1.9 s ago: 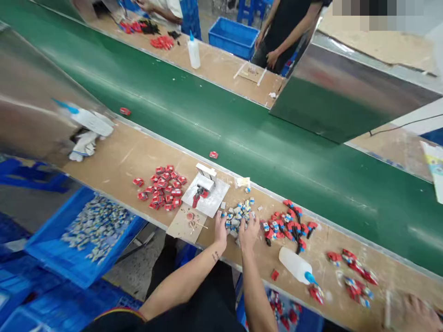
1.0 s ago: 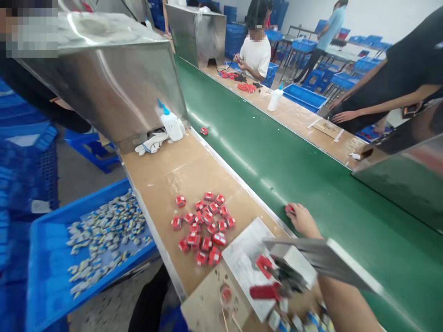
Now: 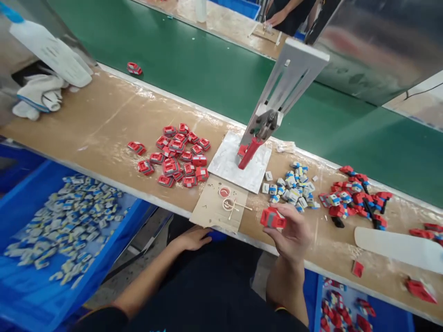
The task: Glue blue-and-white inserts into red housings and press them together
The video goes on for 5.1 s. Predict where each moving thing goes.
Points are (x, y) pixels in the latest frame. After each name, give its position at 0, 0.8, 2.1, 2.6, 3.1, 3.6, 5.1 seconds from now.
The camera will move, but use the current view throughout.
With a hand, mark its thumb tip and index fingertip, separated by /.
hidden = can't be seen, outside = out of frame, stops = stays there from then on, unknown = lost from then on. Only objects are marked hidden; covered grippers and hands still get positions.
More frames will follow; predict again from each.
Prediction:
red housing: (273, 219) (191, 203) (218, 178) (215, 179) (215, 180) (212, 180) (211, 180)
thin wooden glue stick: (243, 207) (243, 207) (247, 185) (231, 187) (231, 186) (229, 187) (228, 190)
right hand: (264, 222)/(279, 209) (239, 216)/(246, 205) (247, 185)/(255, 186) (232, 184)/(239, 186) (232, 187)/(236, 186) (231, 188)/(231, 187) (228, 190)/(231, 193)

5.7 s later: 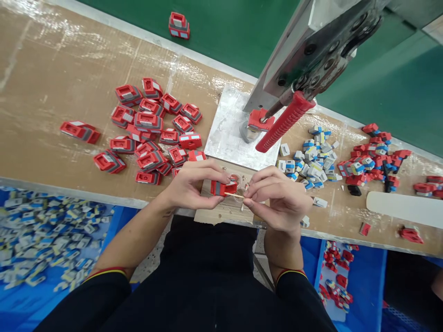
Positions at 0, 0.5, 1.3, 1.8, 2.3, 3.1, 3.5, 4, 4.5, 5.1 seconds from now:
red housing: (224, 188) (223, 188) (222, 192) (223, 193) (223, 190) (177, 194) (173, 199) (125, 215) (166, 211) (233, 225)
thin wooden glue stick: (237, 196) (248, 191) (245, 193) (237, 195) (253, 193) stops
left hand: (228, 195)/(233, 187) (224, 200)/(230, 186) (227, 201)/(230, 191) (228, 202)/(231, 193) (227, 202)/(230, 191) (163, 202)/(168, 181) (155, 212)/(170, 190) (119, 221)/(100, 213) (156, 229)/(152, 199) (225, 236)/(229, 216)
right hand: (241, 196)/(250, 205) (250, 200)/(253, 207) (247, 196)/(253, 211) (235, 198)/(243, 211) (263, 207)/(271, 217) (291, 86)/(290, 80) unknown

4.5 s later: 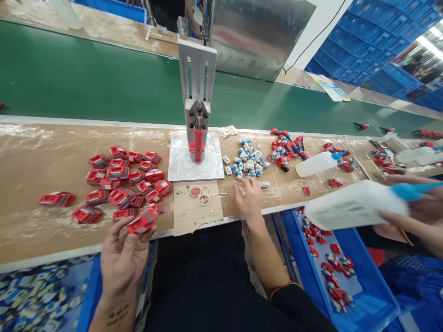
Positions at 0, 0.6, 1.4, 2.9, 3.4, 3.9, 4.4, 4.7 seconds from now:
red housing: (143, 221) (194, 212) (198, 206) (155, 219) (135, 226) (135, 205) (166, 154) (194, 146)
red housing with blue-and-white insert: (192, 147) (192, 147) (192, 147) (192, 147) (192, 147) (211, 149) (211, 127) (211, 104)
blue-and-white insert: hidden (238, 199) (206, 212) (159, 231) (138, 239) (137, 218) hidden hidden
red-handled press lever: (198, 146) (198, 146) (198, 146) (198, 146) (207, 39) (211, 51) stops
left hand: (137, 230)/(130, 219) (190, 220)/(191, 208) (204, 230)/(200, 209) (168, 242)/(153, 212) (142, 248)/(129, 221) (134, 223)/(126, 205) (173, 162)/(163, 154) (199, 153)/(192, 141)
right hand: (233, 186)/(230, 185) (243, 201)/(240, 191) (204, 218)/(208, 205) (204, 184)/(206, 171) (198, 82)/(192, 34) (205, 149)/(213, 149) (209, 114)/(212, 109) (235, 38)/(228, 8)

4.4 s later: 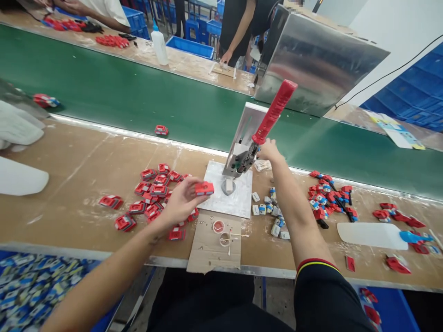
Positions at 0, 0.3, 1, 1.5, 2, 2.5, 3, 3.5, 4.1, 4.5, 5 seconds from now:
red housing: (204, 188) (230, 181) (229, 182) (229, 182) (229, 182) (229, 182) (233, 181) (233, 181) (228, 185) stops
red housing: (161, 131) (161, 131) (161, 131) (151, 155) (142, 178) (208, 187) (219, 183) (219, 185) (210, 188) (177, 279) (190, 261)
red housing with blue-and-white insert: (259, 192) (277, 200) stops
thin wooden glue stick: (239, 236) (239, 236) (239, 236) (239, 236) (239, 236) (239, 236) hidden hidden hidden (238, 234) (226, 241)
red-handled press lever: (275, 112) (275, 112) (237, 190) (236, 188) (236, 188) (236, 188) (262, 184) (239, 205) (235, 189) stops
left hand: (208, 197)/(201, 186) (232, 188)/(229, 175) (233, 189)/(231, 179) (191, 143)/(193, 136) (156, 156)/(159, 160) (218, 193)/(225, 176) (229, 188)/(234, 176) (229, 188)/(234, 177) (220, 188)/(223, 174) (191, 277)/(179, 265) (205, 270)/(201, 251)
right hand: (249, 146)/(253, 141) (314, 121)/(310, 89) (219, 204)/(236, 205) (265, 257)/(274, 270) (235, 242)/(240, 227) (226, 210)/(237, 203) (273, 215)/(250, 174) (243, 219)/(232, 206) (260, 217)/(259, 206) (234, 242)/(235, 235) (222, 242)/(219, 245)

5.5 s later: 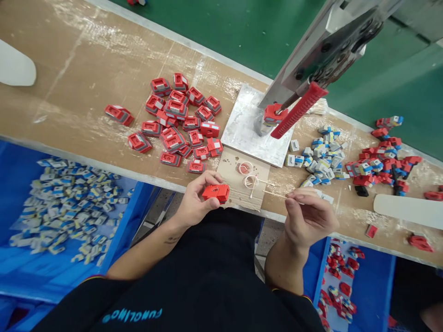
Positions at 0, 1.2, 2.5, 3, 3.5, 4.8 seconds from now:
red housing: (216, 193) (224, 192) (230, 196) (231, 198) (231, 200) (225, 197)
thin wooden glue stick: (276, 194) (269, 182) (244, 199) (244, 199) (244, 200) (255, 182)
left hand: (222, 204)/(215, 190) (233, 205)/(229, 188) (240, 209)/(234, 193) (241, 211)/(235, 195) (240, 213)/(238, 195) (233, 208)/(229, 193)
right hand: (287, 195)/(292, 199) (274, 179)/(277, 182) (249, 198)/(253, 202) (249, 199)/(252, 203) (248, 199)/(250, 205) (256, 181)/(256, 186)

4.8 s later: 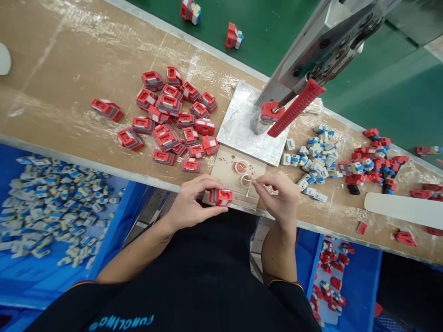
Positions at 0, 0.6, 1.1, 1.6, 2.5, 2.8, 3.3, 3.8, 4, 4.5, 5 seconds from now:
red housing: (221, 196) (221, 198) (221, 197) (222, 197) (222, 200) (221, 198) (217, 195) (215, 190) (213, 189) (211, 186) (209, 181)
thin wooden glue stick: (251, 181) (239, 195) (242, 199) (238, 205) (236, 203) (238, 205) (272, 195) (253, 181) (253, 180) (251, 179) (266, 180)
left hand: (229, 207)/(225, 192) (230, 207)/(228, 192) (229, 205)/(230, 193) (229, 202)/(231, 194) (229, 205)/(230, 195) (228, 205)/(229, 194) (226, 204)/(224, 193) (223, 200)/(219, 189) (218, 197)/(214, 187) (216, 191)/(211, 183) (212, 186)/(208, 177)
right hand: (252, 180)/(252, 186) (245, 194)/(247, 202) (248, 197)/(249, 204) (243, 206)/(247, 214) (240, 206)/(244, 216) (244, 207)/(248, 216) (277, 194)/(282, 201) (254, 184)/(255, 187) (249, 185)/(249, 186) (247, 194)/(241, 186) (285, 142)/(286, 139)

